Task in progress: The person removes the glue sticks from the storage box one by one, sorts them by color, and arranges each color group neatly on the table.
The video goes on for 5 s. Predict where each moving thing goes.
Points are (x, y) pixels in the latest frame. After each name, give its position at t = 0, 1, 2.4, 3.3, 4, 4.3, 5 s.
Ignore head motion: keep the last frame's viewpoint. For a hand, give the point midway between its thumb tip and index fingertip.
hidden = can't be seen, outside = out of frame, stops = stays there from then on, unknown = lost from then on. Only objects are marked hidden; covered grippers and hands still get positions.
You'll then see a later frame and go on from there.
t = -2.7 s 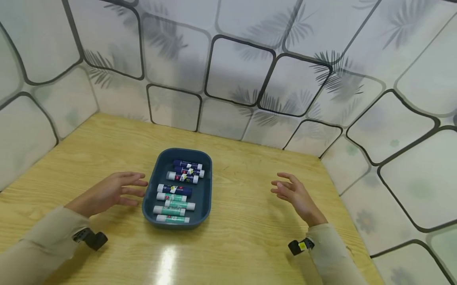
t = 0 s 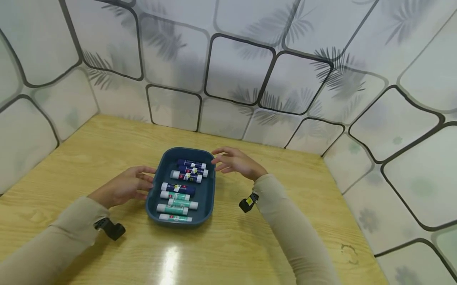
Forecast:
right hand: (214, 155) (191, 158) (177, 171) (173, 186) (174, 190) (173, 188) (175, 179)

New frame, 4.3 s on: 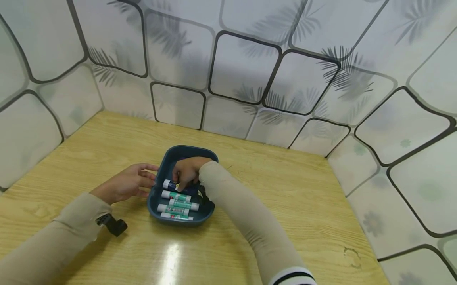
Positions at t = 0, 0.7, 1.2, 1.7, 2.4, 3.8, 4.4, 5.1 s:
dark blue glue stick with blue cap: (179, 188) (181, 179) (187, 169) (203, 159) (230, 157) (241, 174) stops
right hand: (176, 187) (178, 177) (185, 165) (200, 155) (229, 153) (239, 172) stops

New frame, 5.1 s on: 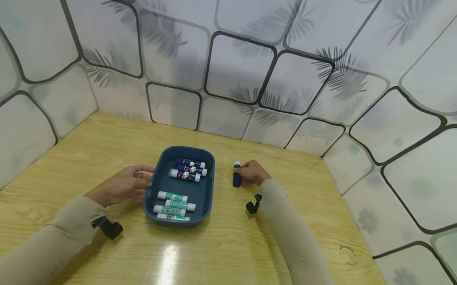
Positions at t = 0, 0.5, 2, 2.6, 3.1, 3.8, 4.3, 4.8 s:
right hand: (236, 171) (240, 165) (216, 149) (201, 151) (191, 155) (182, 160) (181, 163) (178, 165)

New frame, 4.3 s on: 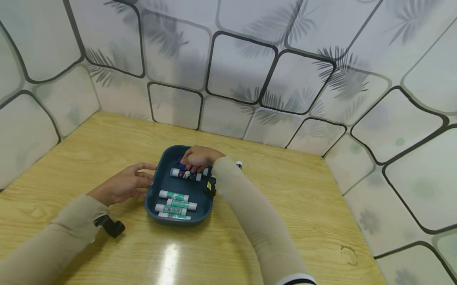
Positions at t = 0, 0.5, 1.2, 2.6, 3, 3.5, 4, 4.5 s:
dark blue glue stick with white ends: (186, 175) (184, 180) (183, 184) (183, 182) (184, 175) (190, 167) (201, 161) (214, 160)
right hand: (182, 162) (180, 165) (179, 177) (178, 180) (180, 173) (187, 164) (198, 157) (211, 154)

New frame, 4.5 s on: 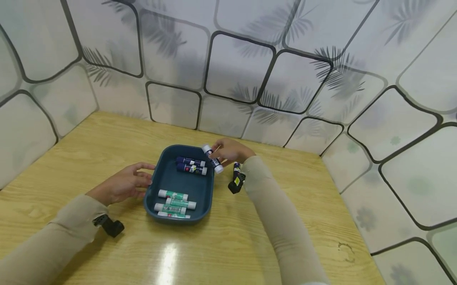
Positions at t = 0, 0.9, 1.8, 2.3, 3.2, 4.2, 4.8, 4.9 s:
dark blue glue stick with white ends: (213, 159) (234, 160) (243, 166) (247, 169) (246, 173) stops
right hand: (210, 154) (232, 157) (242, 160) (246, 164) (245, 170) (244, 170) (247, 167) (248, 166)

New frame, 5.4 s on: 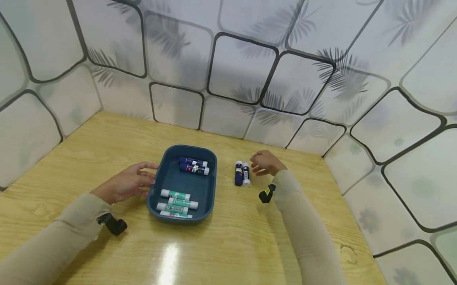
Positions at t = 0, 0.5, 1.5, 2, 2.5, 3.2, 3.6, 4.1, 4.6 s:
dark blue glue stick with blue cap: (194, 169) (194, 169) (194, 169) (194, 169) (194, 169) (193, 173) (191, 178) stops
right hand: (251, 159) (240, 150) (215, 147) (201, 148) (191, 151) (187, 154) (183, 164) (184, 168) (185, 175)

